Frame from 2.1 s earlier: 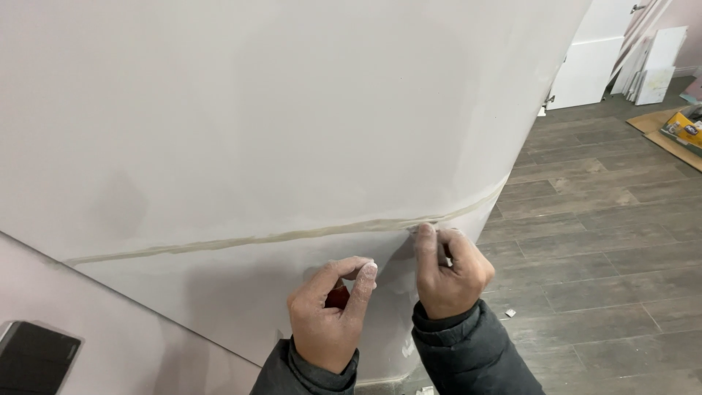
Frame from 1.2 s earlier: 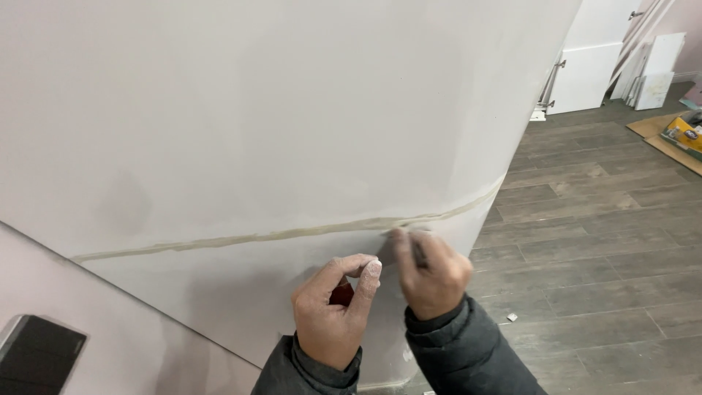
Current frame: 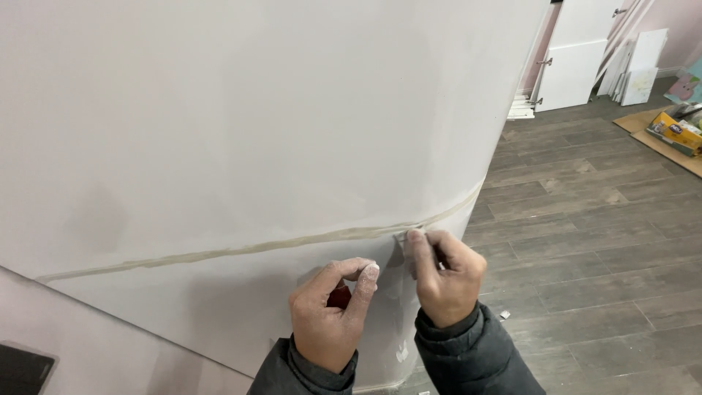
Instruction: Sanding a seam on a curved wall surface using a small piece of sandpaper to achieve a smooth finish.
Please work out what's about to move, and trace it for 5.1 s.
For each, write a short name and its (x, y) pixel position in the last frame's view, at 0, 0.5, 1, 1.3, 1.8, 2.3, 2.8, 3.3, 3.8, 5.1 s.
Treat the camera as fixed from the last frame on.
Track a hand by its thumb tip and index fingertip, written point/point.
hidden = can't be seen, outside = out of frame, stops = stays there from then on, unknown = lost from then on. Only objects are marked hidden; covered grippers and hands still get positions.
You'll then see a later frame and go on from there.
worn whitish sandpaper piece: (409, 240) (414, 242) (415, 242) (419, 236) (412, 238) (424, 234) stops
dark red sandpaper piece: (339, 296) (345, 296) (347, 298) (356, 298) (354, 298) (358, 294) stops
left hand: (374, 270)/(373, 270) (377, 270)/(378, 271) (381, 272)/(381, 272) (390, 272)/(390, 272) (387, 270)/(387, 272) (391, 269)/(392, 271) (389, 266)/(390, 269) (389, 269)/(389, 270) (393, 269)/(394, 271) (395, 266)/(395, 269)
right hand: (413, 233)/(412, 251) (422, 232)/(420, 256) (424, 230)/(423, 256) (426, 226)/(419, 241) (418, 231)/(412, 239) (435, 220)/(432, 244) (429, 223)/(426, 245) (433, 219)/(434, 248) (436, 219)/(432, 248) (429, 218)/(425, 249)

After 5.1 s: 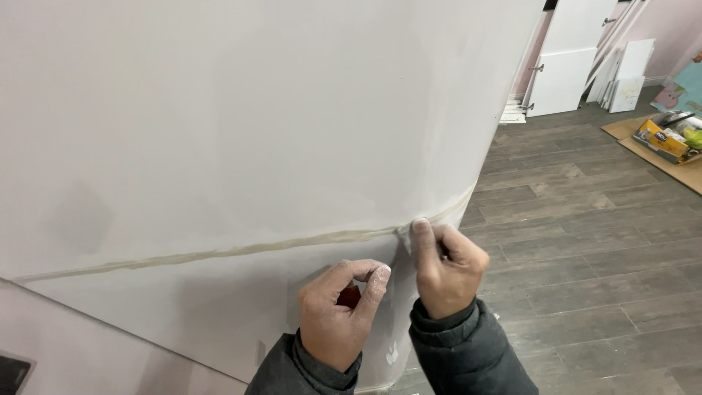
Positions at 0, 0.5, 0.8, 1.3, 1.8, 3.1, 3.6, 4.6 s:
worn whitish sandpaper piece: (410, 234) (415, 237) (568, 225) (463, 267) (414, 283) (433, 244) (422, 248) (411, 257)
dark red sandpaper piece: (349, 296) (342, 299) (344, 308) (390, 316) (376, 322) (362, 312) (368, 308) (369, 305)
left hand: (384, 270)/(385, 273) (375, 272)/(377, 274) (378, 283)/(378, 283) (427, 295)/(418, 278) (406, 293)/(408, 293) (395, 285)/(395, 283) (402, 283)/(403, 282) (404, 281)/(403, 275)
right hand: (419, 222)/(415, 253) (430, 219)/(427, 254) (568, 215)/(553, 243) (467, 261)/(466, 275) (420, 288)/(420, 271) (441, 223)/(438, 243) (428, 231)/(427, 252) (420, 234)/(420, 261)

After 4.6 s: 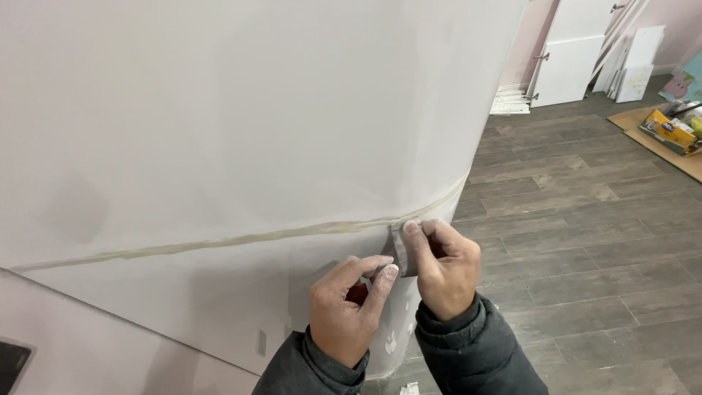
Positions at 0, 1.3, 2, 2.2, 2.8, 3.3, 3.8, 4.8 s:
worn whitish sandpaper piece: (401, 247) (436, 219) (406, 224) (422, 216) (432, 205) (444, 200) (445, 200) (524, 244)
dark red sandpaper piece: (358, 293) (338, 325) (277, 369) (256, 390) outside outside (273, 322) (409, 294)
left hand: (393, 270)/(392, 264) (365, 302)/(367, 275) (307, 346)/(323, 316) (285, 369)/(302, 334) (257, 390)/(287, 348) (276, 381)/(304, 341) (296, 306)/(317, 273) (436, 265)/(430, 251)
right hand: (410, 224)/(410, 250) (447, 201)/(439, 214) (413, 215)/(409, 231) (433, 202)/(419, 212) (441, 190)/(433, 208) (454, 191)/(445, 215) (460, 188)/(449, 214) (536, 223)/(525, 240)

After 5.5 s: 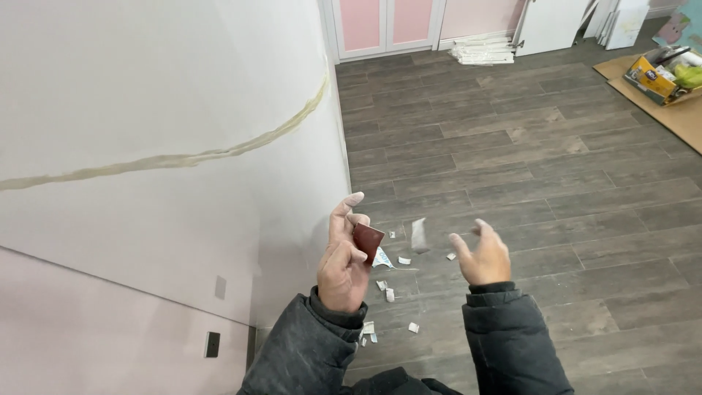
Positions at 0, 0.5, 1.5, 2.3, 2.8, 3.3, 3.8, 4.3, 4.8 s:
dark red sandpaper piece: (367, 241) (391, 255) (312, 228) (277, 231) (253, 195) (276, 176) (261, 182) stops
left hand: (359, 258)/(360, 201) (399, 247)/(386, 213) (307, 231)/(305, 224) (260, 216)/(263, 218) (230, 192)/(233, 182) (210, 200)/(216, 199) (204, 205)/(210, 197) (197, 201)/(188, 183) (216, 201)/(201, 177)
right hand: (452, 236)/(477, 221) (403, 239)/(408, 205) (323, 232)/(320, 204) (289, 216)/(290, 218) (263, 178)/(262, 188) (279, 156)/(282, 168) (266, 158)/(267, 179) (262, 159)/(263, 177) (265, 156)/(266, 170)

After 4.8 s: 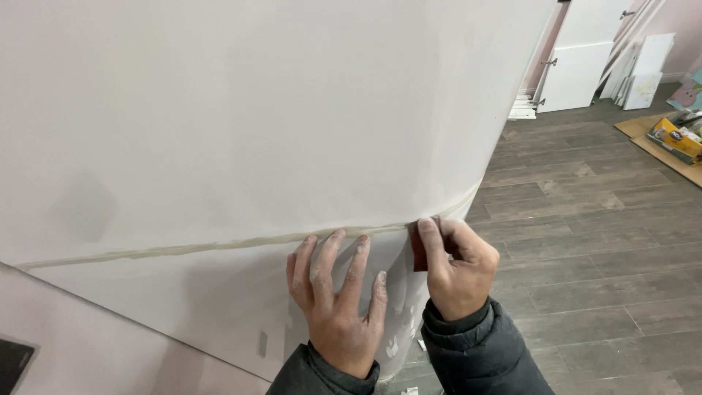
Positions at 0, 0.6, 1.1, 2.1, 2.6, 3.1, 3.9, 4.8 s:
dark red sandpaper piece: (420, 246) (432, 242) (444, 234) (441, 235) (442, 236) (439, 238) (410, 248) (414, 253)
right hand: (426, 221)/(422, 235) (443, 214)/(436, 237) (460, 207)/(450, 229) (457, 208)/(446, 233) (459, 211)/(449, 239) (457, 211)/(446, 236) (418, 226)/(414, 246) (418, 227)/(419, 243)

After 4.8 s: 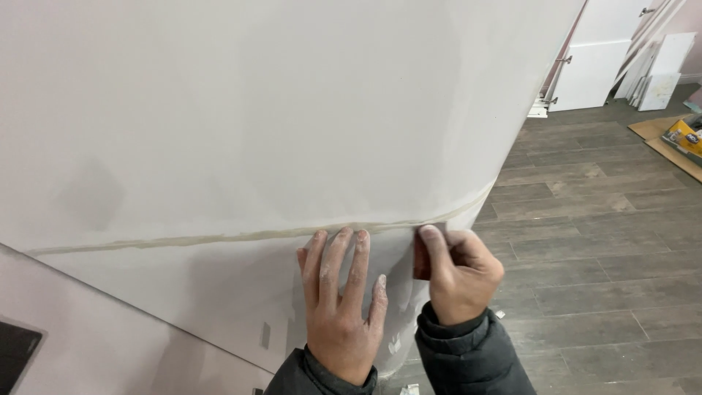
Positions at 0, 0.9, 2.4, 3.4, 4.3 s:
dark red sandpaper piece: (423, 252) (424, 248) (439, 245) (416, 256) (438, 246)
left hand: (374, 275)/(365, 239) (346, 273)/(362, 239) (357, 275)/(363, 242) stops
right hand: (428, 227)/(429, 243) (433, 225)/(431, 243) (450, 220)/(443, 238) (418, 233)/(423, 260) (445, 222)/(441, 238)

